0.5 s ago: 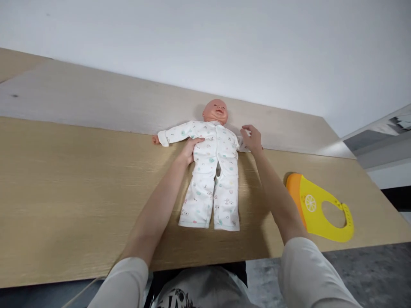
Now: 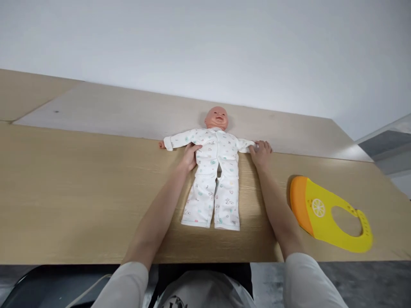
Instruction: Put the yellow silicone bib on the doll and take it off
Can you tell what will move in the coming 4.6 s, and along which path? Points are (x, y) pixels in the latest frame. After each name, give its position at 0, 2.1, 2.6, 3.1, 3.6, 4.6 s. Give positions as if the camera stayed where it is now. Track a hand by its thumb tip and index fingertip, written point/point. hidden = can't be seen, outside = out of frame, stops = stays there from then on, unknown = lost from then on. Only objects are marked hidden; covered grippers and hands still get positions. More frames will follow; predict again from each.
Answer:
right hand: (252, 145)/(255, 142) (253, 150)/(252, 143) (253, 155)/(253, 147) (256, 163)/(254, 154) stops

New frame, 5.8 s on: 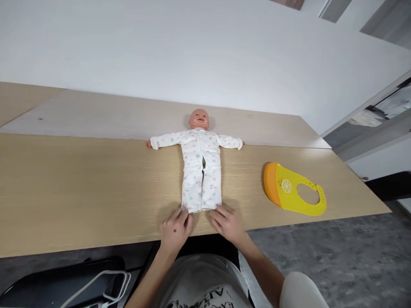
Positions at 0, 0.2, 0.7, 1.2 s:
left hand: (188, 215)/(188, 221) (187, 200)/(183, 212) (190, 163)/(193, 161) (182, 178)/(180, 188)
right hand: (213, 219)/(209, 218) (221, 200)/(218, 199) (210, 165)/(204, 163) (220, 208)/(216, 207)

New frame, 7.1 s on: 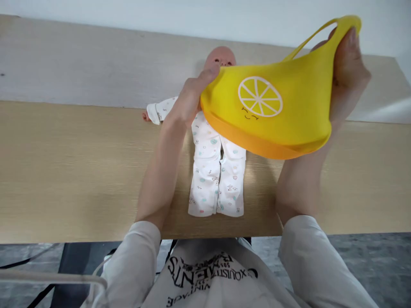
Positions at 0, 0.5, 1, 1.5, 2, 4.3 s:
yellow silicone bib: (270, 101) (234, 98) (231, 97) (230, 97) (231, 97) (218, 109)
left hand: (215, 67)/(220, 76) (169, 72)/(171, 83) (179, 84)/(195, 54) (173, 81)/(179, 51) (174, 83)/(184, 49) (195, 72)/(200, 78)
right hand: (346, 28)/(329, 40) (310, 45)/(308, 14) (301, 49)/(302, 13) (299, 49)/(300, 13) (299, 51)/(299, 14) (235, 83)/(237, 86)

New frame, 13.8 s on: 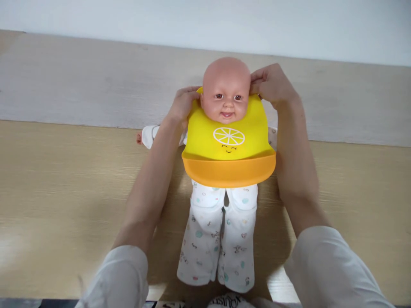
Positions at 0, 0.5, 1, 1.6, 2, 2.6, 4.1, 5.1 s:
baby doll in white pajamas: (225, 190) (225, 186) (225, 186) (224, 182) stops
left hand: (207, 94)/(209, 95) (203, 100)/(203, 103) unknown
right hand: (246, 94)/(242, 90) (240, 94)/(242, 96) (237, 94)/(242, 95) (237, 100)/(238, 100) (252, 102)/(251, 102) (253, 179)/(254, 148) (248, 182)/(253, 156) (244, 183)/(249, 156)

